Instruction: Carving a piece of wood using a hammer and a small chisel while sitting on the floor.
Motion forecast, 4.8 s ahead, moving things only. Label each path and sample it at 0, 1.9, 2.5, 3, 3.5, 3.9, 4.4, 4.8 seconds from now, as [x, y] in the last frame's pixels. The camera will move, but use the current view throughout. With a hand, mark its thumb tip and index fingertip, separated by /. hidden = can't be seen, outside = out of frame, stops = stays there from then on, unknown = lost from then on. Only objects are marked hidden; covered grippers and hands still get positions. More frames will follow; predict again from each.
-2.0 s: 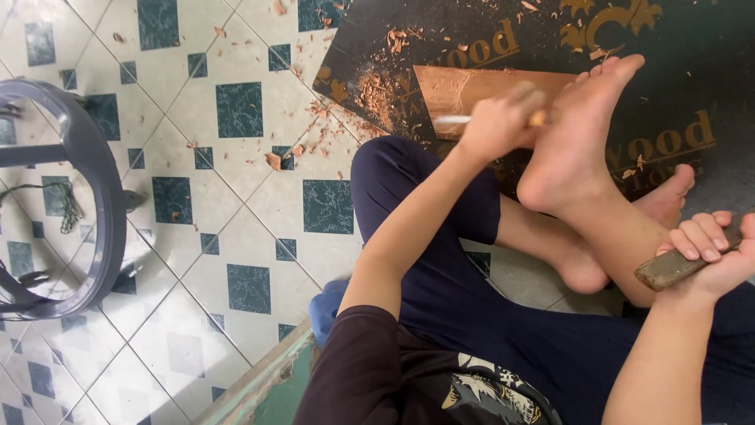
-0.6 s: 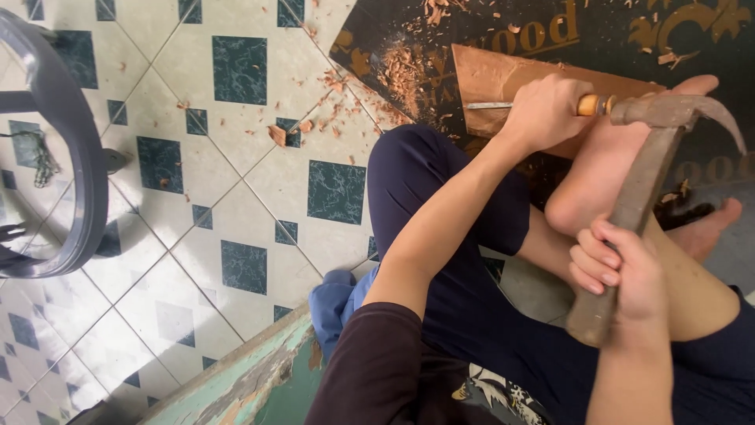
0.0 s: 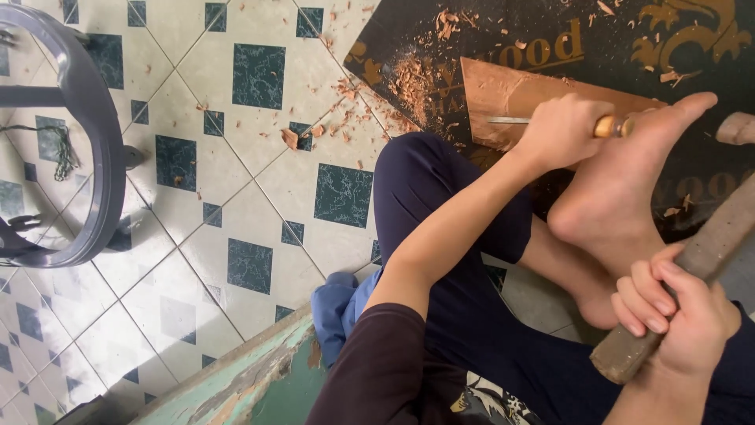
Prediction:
claw hammer with wooden handle: [720, 242] hidden [638, 198] [653, 205] [633, 209] [645, 221] [639, 208] [640, 221]
small chisel with wooden handle: [564, 124] [550, 121] [540, 126] [556, 131] [538, 133] [530, 130] [545, 126] [540, 125]
left hand: [597, 132]/[588, 134] [596, 135]/[582, 128] [575, 132]/[570, 131] [590, 139]/[581, 141] [583, 139]/[566, 141] [570, 131]/[556, 135] [588, 132]/[571, 137] [583, 130]/[568, 134]
right hand: [656, 265]/[667, 286] [613, 232]/[632, 256] [595, 235]/[614, 259] [606, 246]/[620, 267] [592, 249]/[608, 271] [589, 258]/[609, 283] [596, 252]/[613, 273] [579, 255]/[596, 274]

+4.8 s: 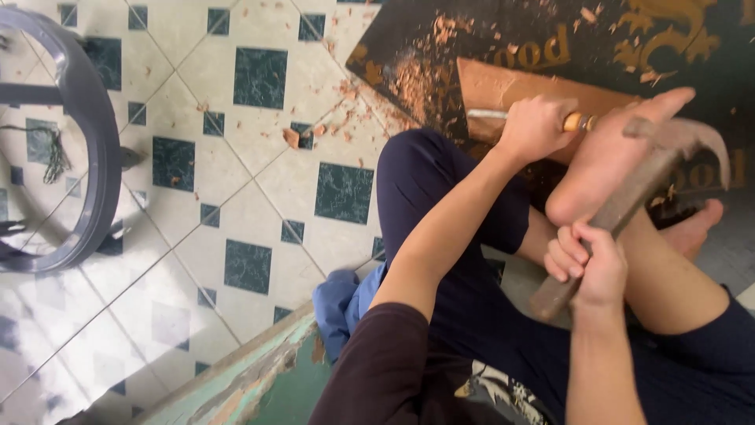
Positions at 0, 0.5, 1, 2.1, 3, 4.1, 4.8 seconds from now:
claw hammer with wooden handle: [629, 195] [682, 211] [682, 172] [668, 167] [668, 179] [627, 173] [692, 172]
small chisel with wooden handle: [531, 118] [557, 111] [557, 102] [539, 100] [557, 115] [535, 107] [545, 100]
left hand: [571, 122]/[557, 125] [597, 113]/[584, 121] [610, 96]/[588, 107] [571, 99]/[562, 105] [601, 111]/[583, 119] [566, 108]/[556, 113] [592, 97]/[573, 104]
right hand: [574, 231]/[591, 247] [624, 244]/[632, 262] [622, 213]/[624, 226] [610, 199]/[621, 215] [615, 214]/[622, 230] [598, 209]/[613, 233] [614, 206]/[629, 227]

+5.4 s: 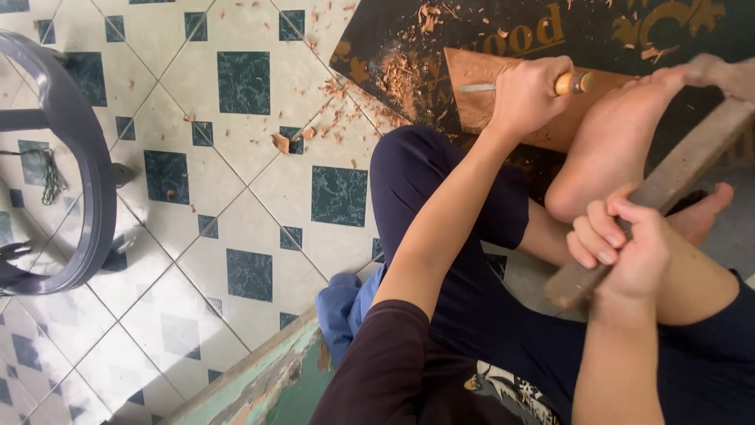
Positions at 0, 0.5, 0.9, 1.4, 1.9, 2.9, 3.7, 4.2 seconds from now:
claw hammer with wooden handle: [677, 171] [719, 194] [689, 150] [642, 154] [698, 174] [723, 159] [627, 150] outside
small chisel with wooden handle: [526, 85] [545, 90] [546, 85] [528, 87] [499, 83] [552, 82] [525, 79] [553, 79]
left hand: [560, 85]/[553, 93] [598, 87]/[573, 94] [590, 87]/[574, 91] [568, 89]/[555, 94] [544, 81]/[534, 91] [598, 83]/[581, 92] [556, 85]/[551, 89] [598, 80]/[585, 88]
right hand: [603, 206]/[615, 227] [663, 217]/[666, 232] [619, 191]/[632, 214] [590, 193]/[606, 217] [620, 207]/[630, 227] [651, 213]/[655, 218] [603, 188]/[624, 223] [692, 213]/[688, 237]

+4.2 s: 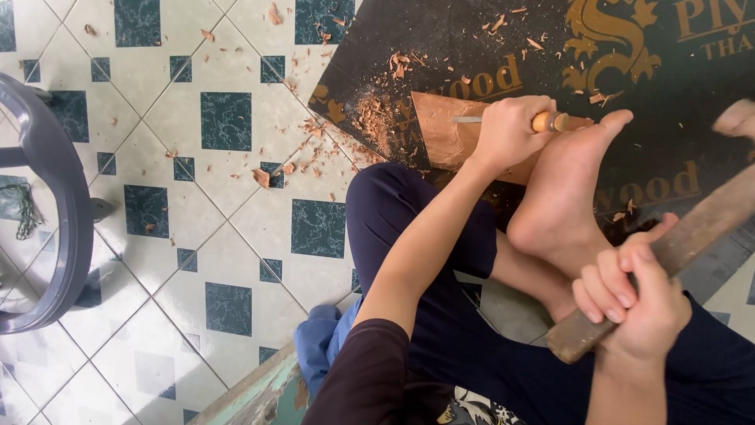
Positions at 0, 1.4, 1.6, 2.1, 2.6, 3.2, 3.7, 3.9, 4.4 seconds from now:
claw hammer with wooden handle: [702, 233] [693, 244] [552, 192] [561, 195] [543, 195] [658, 238] [663, 219] [567, 197] [567, 201]
small chisel with wooden handle: [512, 120] [501, 122] [488, 123] [486, 119] [470, 120] [513, 127] [502, 123] [500, 117] [496, 120]
left hand: [551, 122]/[540, 130] [537, 130]/[530, 130] [530, 135]/[521, 134] [520, 127]/[513, 127] [507, 123]/[500, 123] [559, 128]/[541, 134] [548, 124]/[529, 131] [540, 124]/[529, 125] [529, 130]/[522, 125]
right hand: [628, 250]/[625, 272] [620, 241]/[618, 271] [530, 223]/[545, 258] [533, 226]/[547, 262] [513, 225]/[529, 256] [596, 276]/[607, 299] [599, 250]/[602, 269] [545, 235]/[553, 265] [535, 234]/[546, 261]

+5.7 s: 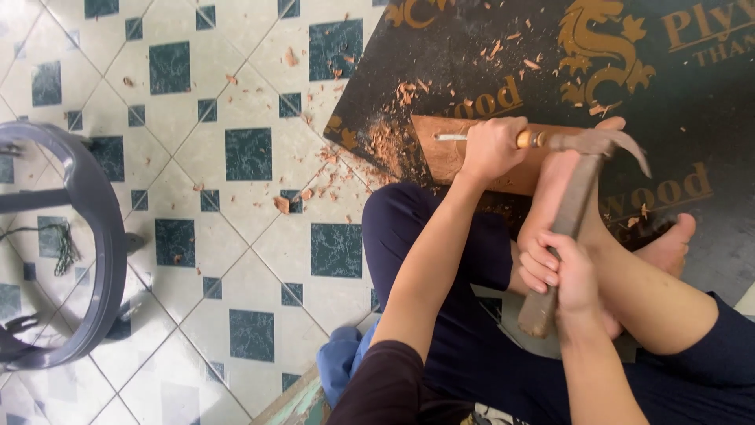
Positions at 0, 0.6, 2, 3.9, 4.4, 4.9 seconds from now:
claw hammer with wooden handle: [573, 203] [626, 208] [580, 203] hidden [696, 327] [620, 212]
small chisel with wooden handle: [491, 138] [478, 135] [482, 131] [484, 162] [510, 145] [499, 139]
reddish-brown wood piece: [493, 155] [493, 155] [493, 155] [527, 166] [518, 168] [518, 168]
left hand: [524, 135]/[515, 141] [505, 135]/[501, 138] [514, 140]/[506, 139] [515, 158]/[517, 142] [555, 138]/[534, 153] [532, 140]/[526, 148]
right hand: [541, 236]/[559, 259] [569, 244]/[578, 265] [536, 232]/[550, 260] unknown

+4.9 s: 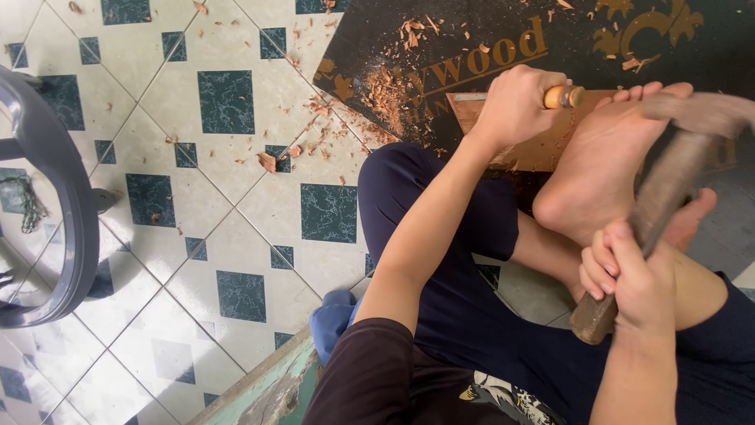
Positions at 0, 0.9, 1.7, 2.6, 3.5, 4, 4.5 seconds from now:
claw hammer with wooden handle: [661, 192] [679, 223] [636, 187] [644, 200] [684, 227] [613, 190] [697, 213]
left hand: [558, 100]/[550, 109] [546, 94]/[528, 103] [544, 111]/[540, 114] [552, 113]/[539, 117] [551, 111]/[545, 115] [556, 103]/[544, 111] [554, 103]/[541, 109]
right hand: [614, 224]/[612, 249] [611, 234]/[616, 257] [574, 225]/[583, 250] [568, 230]/[580, 261] [611, 256]/[614, 278] [572, 229]/[587, 256] [620, 232]/[624, 254]

